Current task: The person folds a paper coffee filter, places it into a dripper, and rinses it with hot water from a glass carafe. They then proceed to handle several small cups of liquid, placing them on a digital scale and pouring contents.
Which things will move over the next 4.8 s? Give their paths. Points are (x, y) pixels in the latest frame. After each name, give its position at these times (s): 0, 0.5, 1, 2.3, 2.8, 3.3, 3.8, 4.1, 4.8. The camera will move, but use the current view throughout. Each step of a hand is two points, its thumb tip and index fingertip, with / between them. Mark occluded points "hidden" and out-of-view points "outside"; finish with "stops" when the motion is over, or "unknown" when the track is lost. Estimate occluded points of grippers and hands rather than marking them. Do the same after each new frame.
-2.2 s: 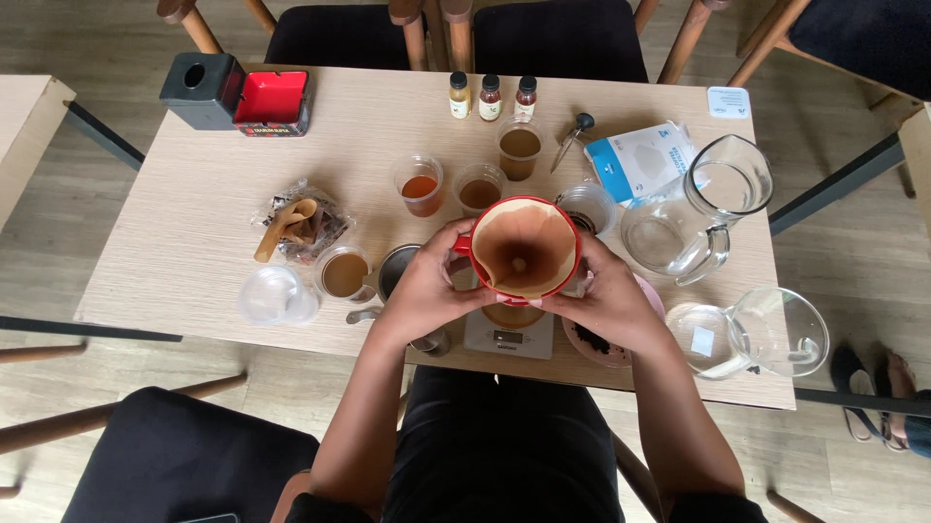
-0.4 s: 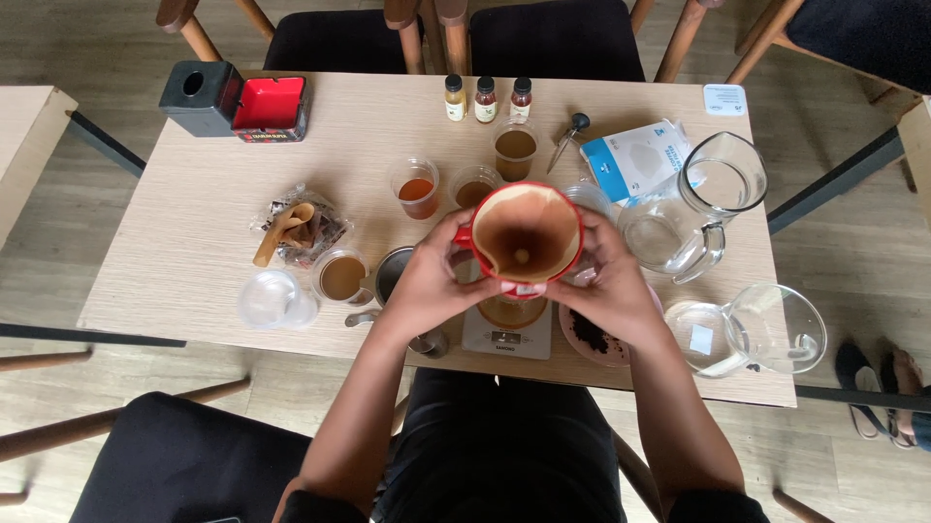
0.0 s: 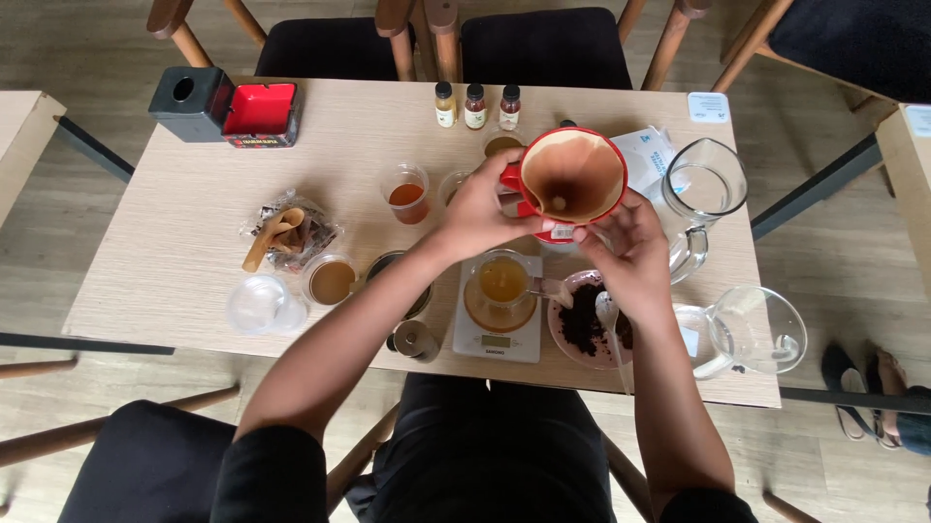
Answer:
glass coffee server with wooden handle: (500, 289) (500, 289) (500, 289) (475, 296) (480, 286) (478, 278) (483, 280) (507, 298) (513, 368)
clear plastic cup of orange liquid: (406, 195) (406, 195) (406, 195) (406, 195) (406, 195) (404, 189) (388, 176) (362, 165) (419, 337)
left hand: (550, 230)/(531, 157) (567, 229)/(547, 166) (514, 226)/(491, 159) (374, 263)/(365, 218) (421, 228)/(403, 154) (419, 220)/(396, 157) (406, 202)/(376, 143) (393, 201)/(336, 109) (433, 391)/(422, 277)
right hand: (577, 235)/(606, 191) (588, 237)/(617, 188) (617, 273)/(613, 247) (541, 300)/(540, 288) (547, 300)/(538, 284) (549, 313)/(545, 291) (557, 311)/(560, 284) (589, 311)/(598, 290) (606, 348)/(631, 304)

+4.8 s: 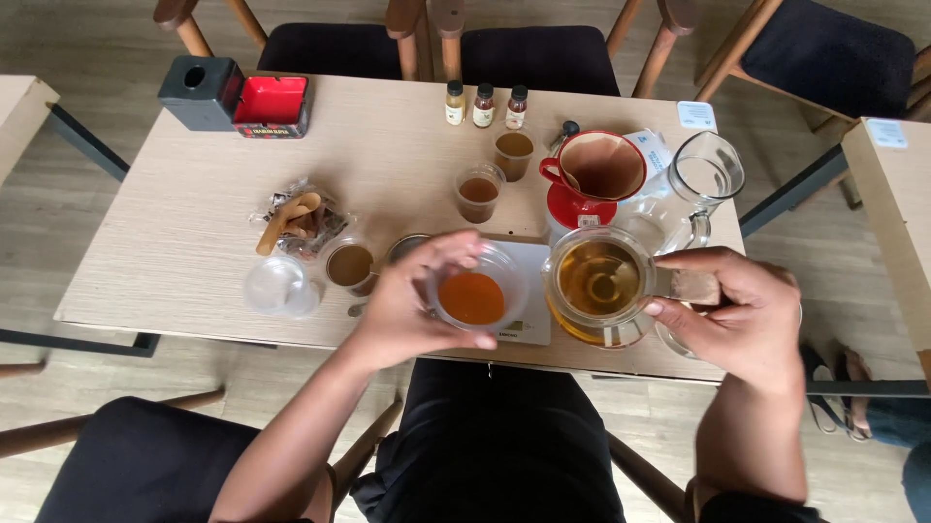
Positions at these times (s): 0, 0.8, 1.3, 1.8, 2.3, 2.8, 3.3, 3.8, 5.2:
glass coffee server with wooden handle: (601, 286) (597, 287) (587, 285) (582, 283) (579, 279) (578, 277) (571, 274) (566, 274) (561, 280)
clear plastic cup of orange liquid: (474, 292) (513, 312) (513, 311) (507, 306) (505, 304) stops
left hand: (486, 343)/(475, 237) (530, 365)/(521, 255) (530, 362)/(526, 264) (528, 358)/(522, 259) (525, 356)/(517, 257) (521, 353)/(511, 253) stops
right hand: (642, 305)/(665, 262) (625, 319)/(625, 265) (615, 314)/(611, 256) (611, 309)/(609, 259) (606, 302)/(603, 255) (607, 299)/(607, 260) (597, 292)/(593, 253) (586, 293)/(583, 258) (591, 304)/(584, 271)

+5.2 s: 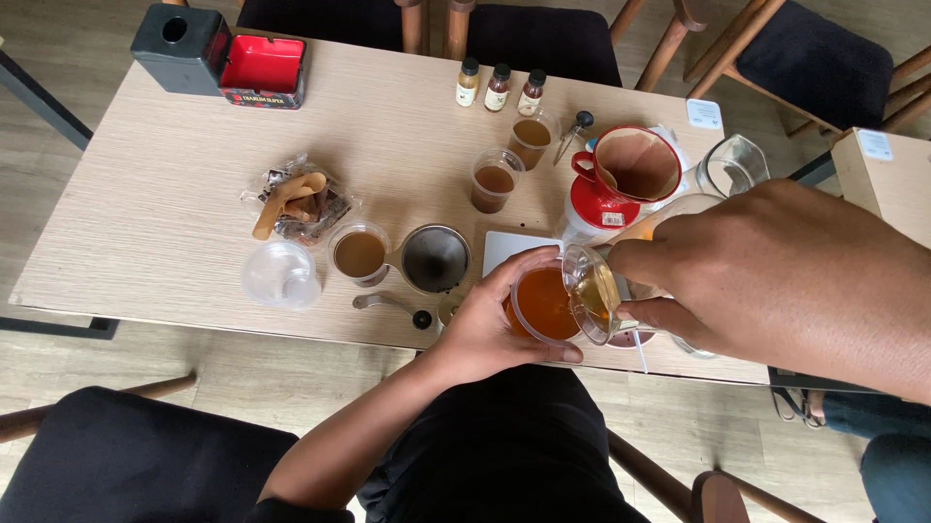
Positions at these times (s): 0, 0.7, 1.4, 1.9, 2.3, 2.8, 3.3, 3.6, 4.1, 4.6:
glass coffee server with wooden handle: (620, 286) (618, 285) (661, 277) (614, 321) (587, 316) (577, 317) (570, 315) (571, 314) (579, 314) (605, 324)
clear plastic cup of orange liquid: (548, 302) (547, 301) (513, 262) (466, 183) (443, 165) (427, 152) (420, 162) stops
left hand: (574, 356)/(557, 252) (573, 357)/(556, 251) (536, 313)/(509, 212) (492, 226)/(461, 140) (463, 201)/(442, 127) (440, 183)/(424, 122) (433, 189)/(418, 137) (429, 194)/(412, 140) (483, 178)/(463, 96) (497, 214)/(506, 142)
right hand: (650, 312)/(644, 277) (649, 309)/(654, 271) (728, 292)/(735, 248) (657, 336)/(663, 304) (625, 332)/(635, 303) (614, 339)/(626, 312) (606, 341)/(618, 315) (605, 340)/(619, 313) (613, 345)/(629, 316) (636, 358)/(656, 331)

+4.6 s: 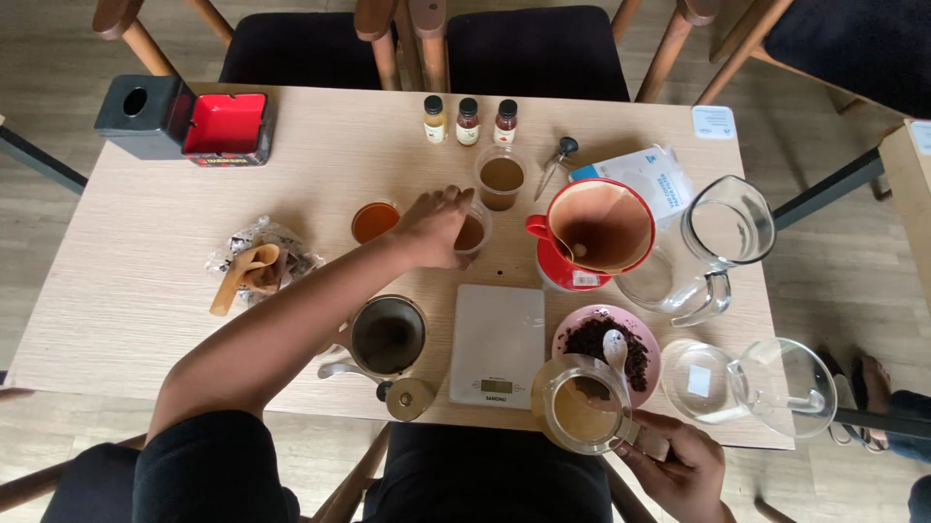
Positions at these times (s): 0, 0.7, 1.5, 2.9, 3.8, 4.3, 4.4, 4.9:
glass coffee server with wooden handle: (580, 402) (620, 415) (592, 503) (549, 421) (547, 427) (547, 430) (547, 431) (562, 415)
clear plastic cup of brown liquid: (467, 231) (460, 255) (468, 493) (456, 466) (476, 466) stops
left hand: (467, 269)/(472, 190) (480, 303)/(470, 199) outside/(488, 377) outside/(428, 340) outside/(443, 334) outside/(440, 335) stops
right hand: (616, 445)/(638, 415) (667, 471)/(692, 432) outside/(651, 486) (575, 461)/(580, 418) (562, 478)/(566, 440) (561, 481)/(557, 440) (567, 478)/(560, 444) (601, 472)/(575, 465)

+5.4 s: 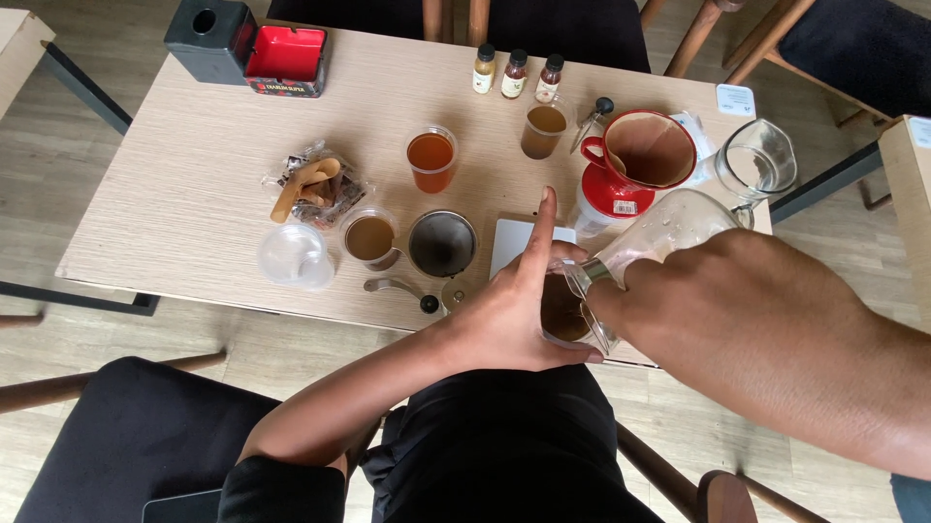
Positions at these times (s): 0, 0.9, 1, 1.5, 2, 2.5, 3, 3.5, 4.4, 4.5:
glass coffee server with wooden handle: (652, 250) (664, 251) (665, 249) (653, 238) (687, 236) (705, 280) (701, 330) (622, 329) (596, 320) (595, 321)
clear plastic cup of brown liquid: (567, 304) (565, 300) (565, 300) (560, 299) (561, 292) (556, 256) (528, 180) (515, 153) (495, 146) (496, 145)
left hand: (596, 357)/(544, 191) (597, 354)/(537, 187) (598, 353)/(538, 186) (595, 350)/(530, 181) (583, 337)/(532, 173) (577, 305)/(535, 131) (550, 221)/(520, 75) (531, 192)/(524, 80) (505, 179)/(502, 78) (505, 183)/(502, 78)
right hand: (683, 303)/(646, 308) (674, 312)/(629, 301) (664, 316)/(632, 308) (651, 326)/(625, 314) (697, 318)/(669, 279) (751, 327)/(783, 262) (734, 379)/(765, 328) (642, 371)/(664, 336) (612, 369)/(625, 338) (612, 368)/(626, 338)

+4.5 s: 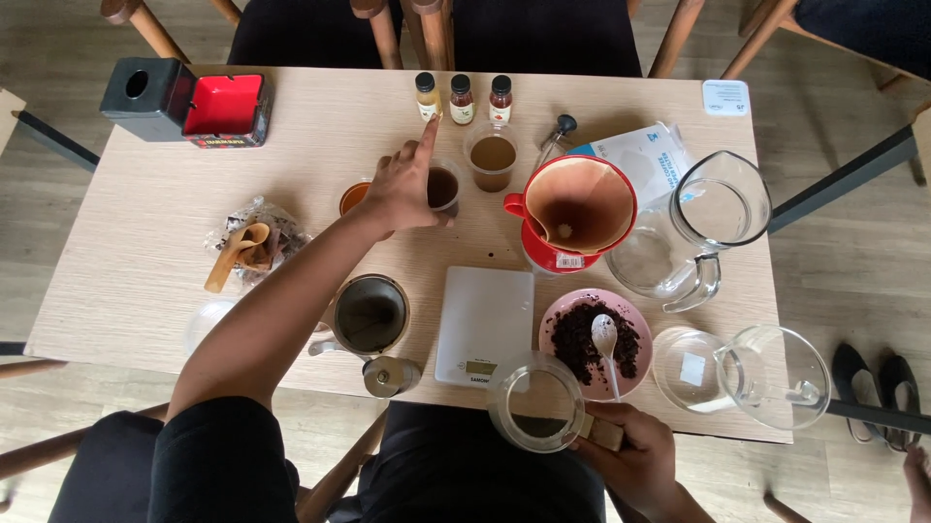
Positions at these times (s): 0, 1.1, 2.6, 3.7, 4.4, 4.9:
red coffee dripper with paper filter: (576, 209) (576, 209) (576, 209) (576, 209) (574, 211) (558, 239)
glass coffee server with wooden handle: (535, 402) (519, 376) (485, 322) (478, 332) stops
left hand: (451, 229)/(433, 117) (525, 436)/(464, 344) (499, 358)/(447, 297) (529, 282)/(504, 169) (540, 256)/(538, 178) (505, 289)/(509, 194)
right hand: (568, 444)/(584, 408) (557, 406)/(575, 370) (529, 331)/(537, 309) (698, 254)/(678, 261) (598, 260)/(624, 200) (580, 288)/(619, 224)

